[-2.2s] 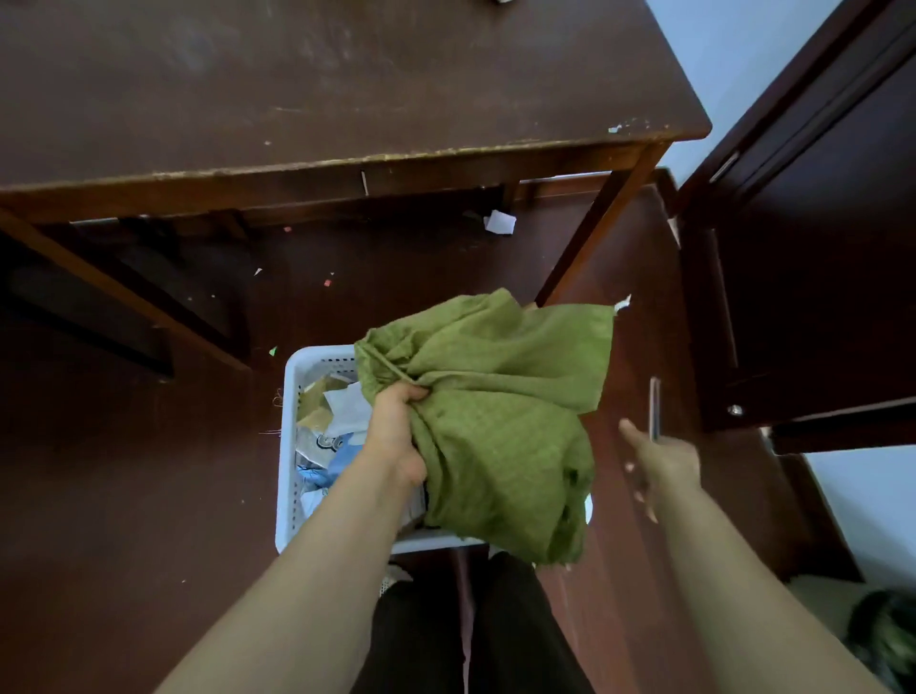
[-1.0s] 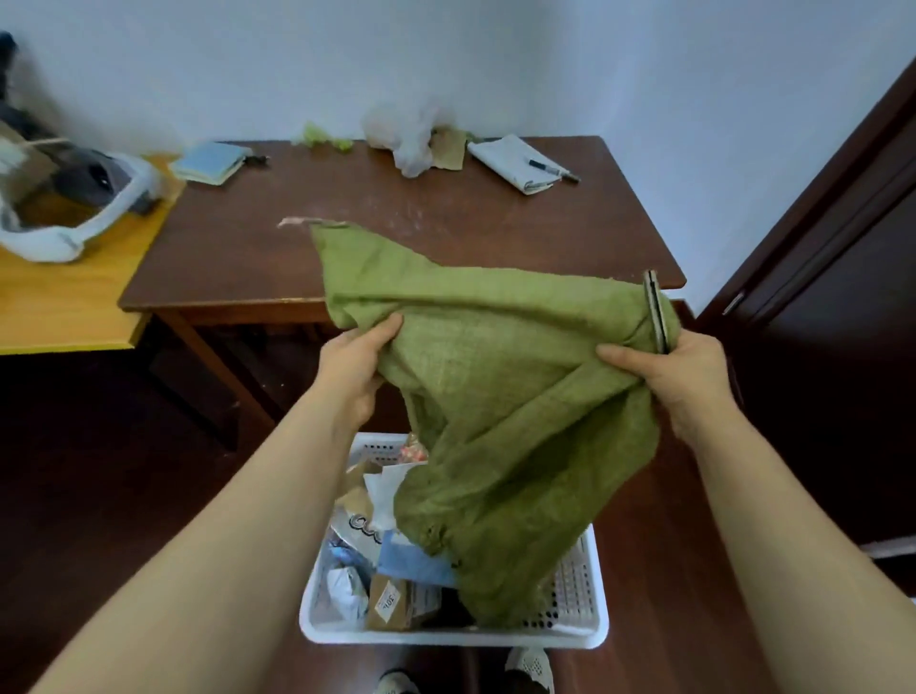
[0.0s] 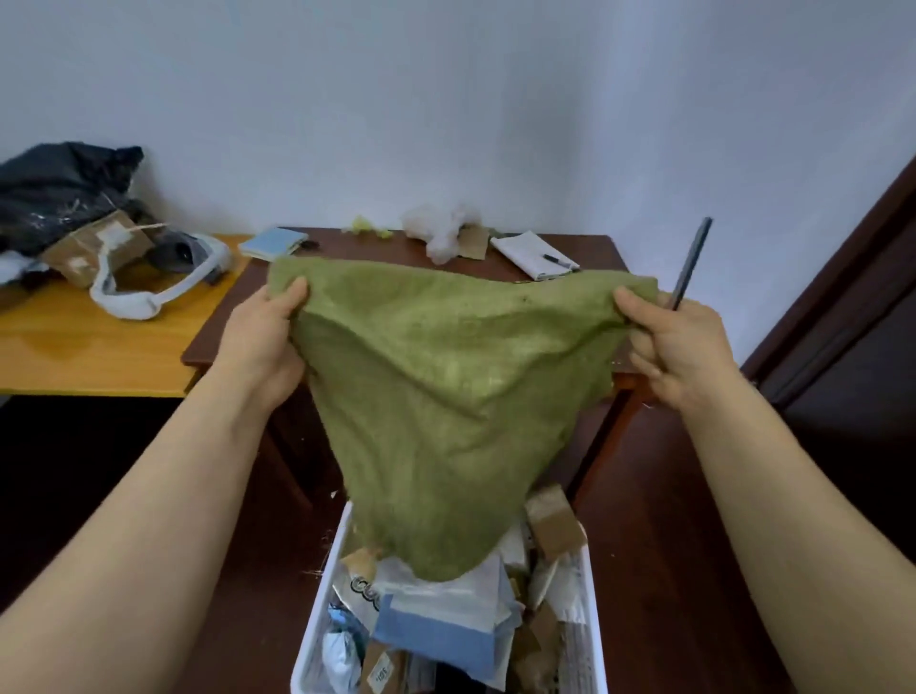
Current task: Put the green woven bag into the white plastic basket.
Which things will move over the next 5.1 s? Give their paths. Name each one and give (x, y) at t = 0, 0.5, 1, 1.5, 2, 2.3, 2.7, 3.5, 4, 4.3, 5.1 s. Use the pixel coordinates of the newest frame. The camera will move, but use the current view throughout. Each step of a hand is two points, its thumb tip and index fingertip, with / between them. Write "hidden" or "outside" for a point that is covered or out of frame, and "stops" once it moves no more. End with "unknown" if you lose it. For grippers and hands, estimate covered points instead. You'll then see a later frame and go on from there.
green woven bag: (451, 393) (463, 399) (484, 431) (456, 448) (483, 420) (478, 437) (512, 500) outside hidden hidden hidden
small metal knife: (690, 266) (575, 229) (527, 318) (526, 364) (521, 332) (557, 367) (597, 436) outside hidden hidden hidden
left hand: (310, 286)/(322, 274) (433, 314)/(430, 305) (453, 305)/(391, 287) (419, 326)/(419, 349) (511, 409)/(484, 364) (461, 367)/(430, 375) (525, 435)/(543, 476) outside unknown
right hand: (609, 300)/(621, 313) (501, 289)/(505, 268) (497, 368)/(499, 328) (493, 383)/(507, 382) (484, 357)/(488, 359) (526, 382)/(530, 385) (538, 442)/(545, 458) outside unknown

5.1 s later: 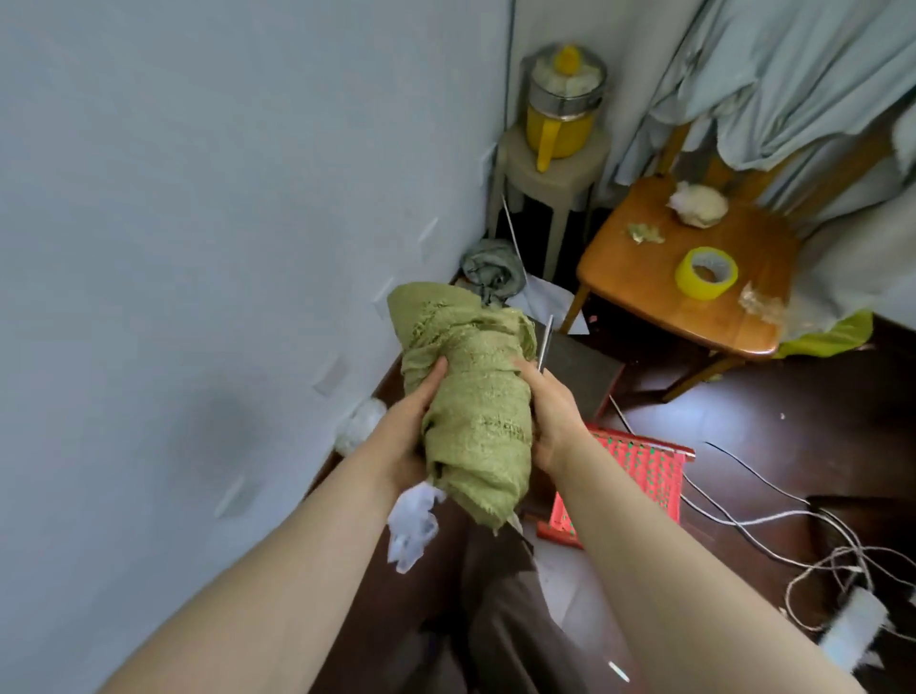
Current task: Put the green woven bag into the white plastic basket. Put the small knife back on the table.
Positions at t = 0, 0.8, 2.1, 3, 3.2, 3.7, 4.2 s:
green woven bag: (472, 401) (488, 233) (488, 257) (487, 262) (487, 262) (487, 262) hidden
small metal knife: (545, 345) (529, 212) (517, 251) (482, 195) (448, 219) (316, 408) outside
left hand: (455, 353)/(476, 383) (490, 215)/(478, 227) (485, 266)/(479, 249) (436, 237)/(426, 245) (404, 274)/(397, 284) (277, 475)/(269, 488) outside
right hand: (495, 352)/(500, 361) (507, 214)/(509, 214) (505, 261)/(504, 266) (480, 198)/(484, 221) (448, 224)/(459, 246) (328, 412)/(331, 426) outside

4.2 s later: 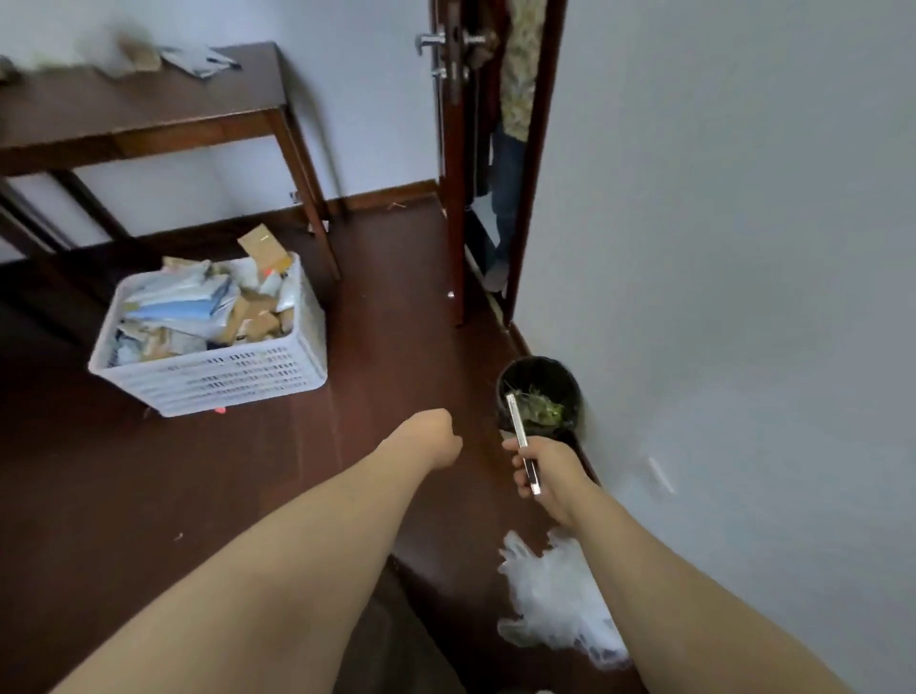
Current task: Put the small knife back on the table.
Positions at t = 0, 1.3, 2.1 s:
small metal knife: (522, 442) (219, 114) (207, 67)
left hand: (457, 434)/(443, 427) (152, 131)/(148, 141) (157, 85)/(151, 92)
right hand: (523, 457)/(503, 450) (230, 124)/(229, 119) (214, 85)/(209, 71)

